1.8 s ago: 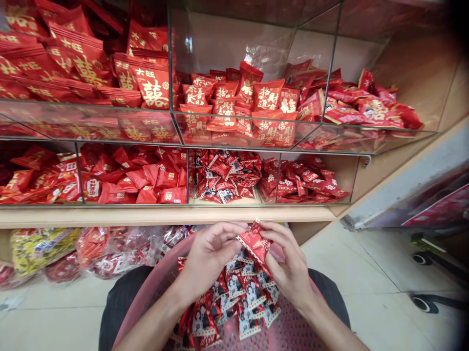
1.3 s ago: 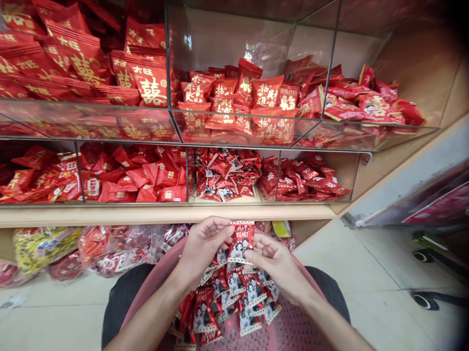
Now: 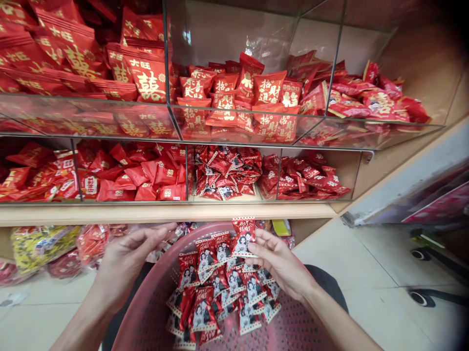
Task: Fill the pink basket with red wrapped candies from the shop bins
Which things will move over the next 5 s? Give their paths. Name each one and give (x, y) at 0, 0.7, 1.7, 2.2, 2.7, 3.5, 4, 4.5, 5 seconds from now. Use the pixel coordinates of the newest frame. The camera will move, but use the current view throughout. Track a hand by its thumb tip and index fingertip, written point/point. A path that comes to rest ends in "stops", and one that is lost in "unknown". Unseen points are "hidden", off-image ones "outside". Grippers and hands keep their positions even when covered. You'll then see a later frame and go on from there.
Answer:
pink plastic basket: (227, 307) (227, 307) (222, 315) (222, 311) (222, 303) (220, 287) (219, 290) (222, 300) (225, 310)
red candy packet with couple picture: (243, 237) (241, 240) (208, 310) (197, 307) (189, 315) (185, 314) stops
red candy packet with couple picture: hidden hidden hidden hidden hidden hidden hidden (228, 226) (234, 248)
left hand: (167, 232)/(173, 232) (156, 247)/(162, 250) (173, 262)/(178, 261) stops
right hand: (251, 246)/(248, 235) (247, 246)/(246, 239) (213, 314)/(223, 303) (197, 315)/(211, 311) (199, 298)/(217, 302) (222, 174)/(218, 160) (225, 174)/(224, 155) (233, 226)/(226, 224) (237, 251)/(231, 238)

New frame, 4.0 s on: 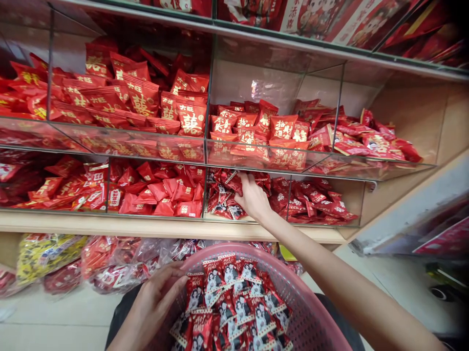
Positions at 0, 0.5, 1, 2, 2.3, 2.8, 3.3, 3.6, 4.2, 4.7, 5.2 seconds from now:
pink plastic basket: (234, 314) (237, 326) (241, 337) (242, 343) (241, 341) (241, 340) (240, 336) (240, 335) (238, 329) (239, 324) (240, 323)
red candy packet with couple picture: hidden (245, 246) (249, 269) (256, 317) (255, 319) (253, 268) (245, 269) stops
right hand: (239, 193)/(238, 176) (250, 246)/(242, 243) (253, 272)/(245, 258) (262, 331)/(253, 306) (252, 320)/(247, 301) (249, 256)/(252, 258) (240, 257)/(242, 255) (244, 254)/(246, 253) (245, 244)/(247, 252) (249, 203)/(245, 198) (249, 198)/(249, 201)

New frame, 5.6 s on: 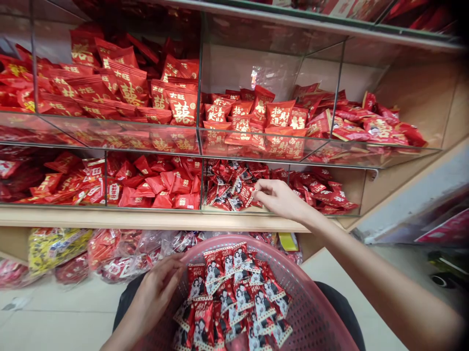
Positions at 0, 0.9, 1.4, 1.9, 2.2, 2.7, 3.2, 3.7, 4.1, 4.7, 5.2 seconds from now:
pink plastic basket: (237, 310) (241, 326) (241, 326) (237, 325) stops
red candy packet with couple picture: (253, 196) (258, 272) (245, 280) (223, 276) (219, 278) (219, 285) (223, 265) (230, 312) (229, 310) (227, 308) (224, 306)
left hand: (182, 270)/(188, 269) (183, 270)/(189, 266) (183, 271)/(189, 270) (220, 297)/(220, 317) (224, 299)/(225, 318) (225, 310)/(224, 330) unknown
right hand: (257, 195)/(258, 201) (255, 247)/(256, 253) (249, 267)/(244, 266) (232, 271)/(235, 272) (231, 273)/(237, 278) (235, 271)/(231, 280) (235, 269)/(236, 271) (231, 305)/(242, 310) (230, 305)/(236, 294) (230, 302)/(240, 294) (227, 320)/(238, 299)

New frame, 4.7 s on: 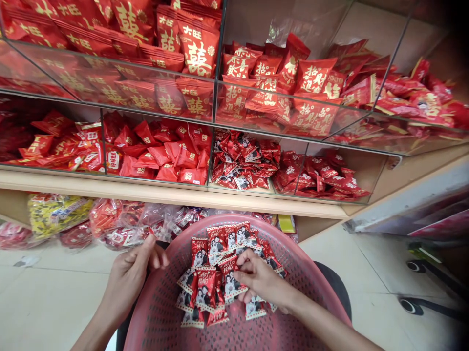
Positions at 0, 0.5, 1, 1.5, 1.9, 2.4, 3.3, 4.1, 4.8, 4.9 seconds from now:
pink plastic basket: (237, 295) (237, 295) (237, 295) (238, 281) (240, 281) (239, 276) (253, 277) stops
red candy packet with couple picture: hidden hidden hidden hidden (244, 180) (243, 174) (233, 222) (236, 223) (242, 222) (238, 219)
left hand: (158, 241)/(156, 269) (162, 242)/(161, 267) (162, 222)/(170, 224) (206, 214)/(213, 216) (202, 219)/(208, 218) (201, 217)/(206, 218) (221, 209)/(220, 217) (223, 219)/(224, 226) (222, 238)/(235, 227) (228, 252)/(241, 237)
right hand: (232, 273)/(240, 266) (230, 288)/(239, 271) (230, 278)/(244, 269) (249, 240)/(258, 252) (252, 186)/(241, 174) (246, 184)/(241, 171) (246, 237)/(238, 211) (252, 215)/(246, 225) (263, 206)/(243, 224) (263, 208)/(243, 227)

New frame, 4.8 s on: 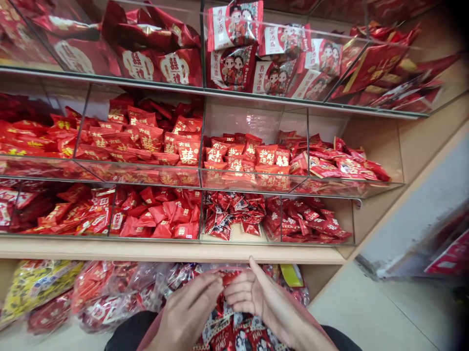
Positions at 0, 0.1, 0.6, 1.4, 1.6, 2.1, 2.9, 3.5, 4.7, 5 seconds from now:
red candy packet with couple picture: (229, 280) (226, 277) (237, 279) (265, 295) (275, 309) (265, 295) (245, 296) (228, 297) stops
red candy packet with couple picture: hidden hidden hidden hidden hidden hidden hidden hidden (235, 241) (225, 284)
left hand: (212, 300)/(224, 286) (217, 317)/(231, 298) (215, 314)/(231, 299) (211, 302)/(226, 285) (212, 304)/(228, 285) (210, 303)/(225, 284) (206, 300)/(221, 281) (212, 302)/(223, 289) (211, 293)/(215, 296) (223, 300)/(224, 297)
right hand: (250, 260)/(233, 281) (249, 263)/(232, 285) (244, 285)/(239, 272) (267, 292)/(265, 270) (276, 301)/(276, 284) (267, 290)/(266, 279) unknown

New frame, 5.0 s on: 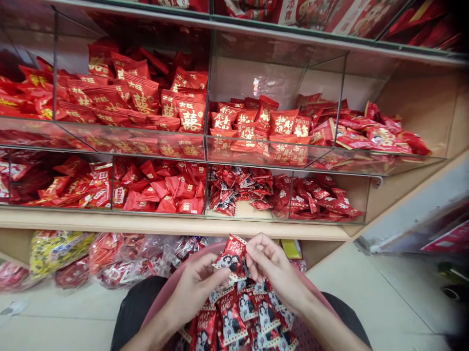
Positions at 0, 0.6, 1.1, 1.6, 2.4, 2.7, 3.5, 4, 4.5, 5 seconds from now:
red candy packet with couple picture: (232, 256) (240, 270) (238, 263) (241, 265) (281, 277) (262, 314) (250, 306) (247, 305) (248, 308) (249, 310)
left hand: (229, 271)/(230, 267) (237, 283)/(230, 299) (242, 283)/(237, 305) (241, 287)/(231, 312) (220, 256)/(224, 270) (219, 256)/(223, 270) (218, 256)/(222, 272) stops
right hand: (249, 244)/(249, 256) (249, 249)/(248, 260) (252, 245)/(250, 255) (256, 248)/(255, 258) (281, 265)/(270, 260) (262, 308)/(264, 307) (251, 297)/(263, 303) (248, 294)/(258, 301) (250, 316)/(255, 303) (258, 273)/(260, 273)

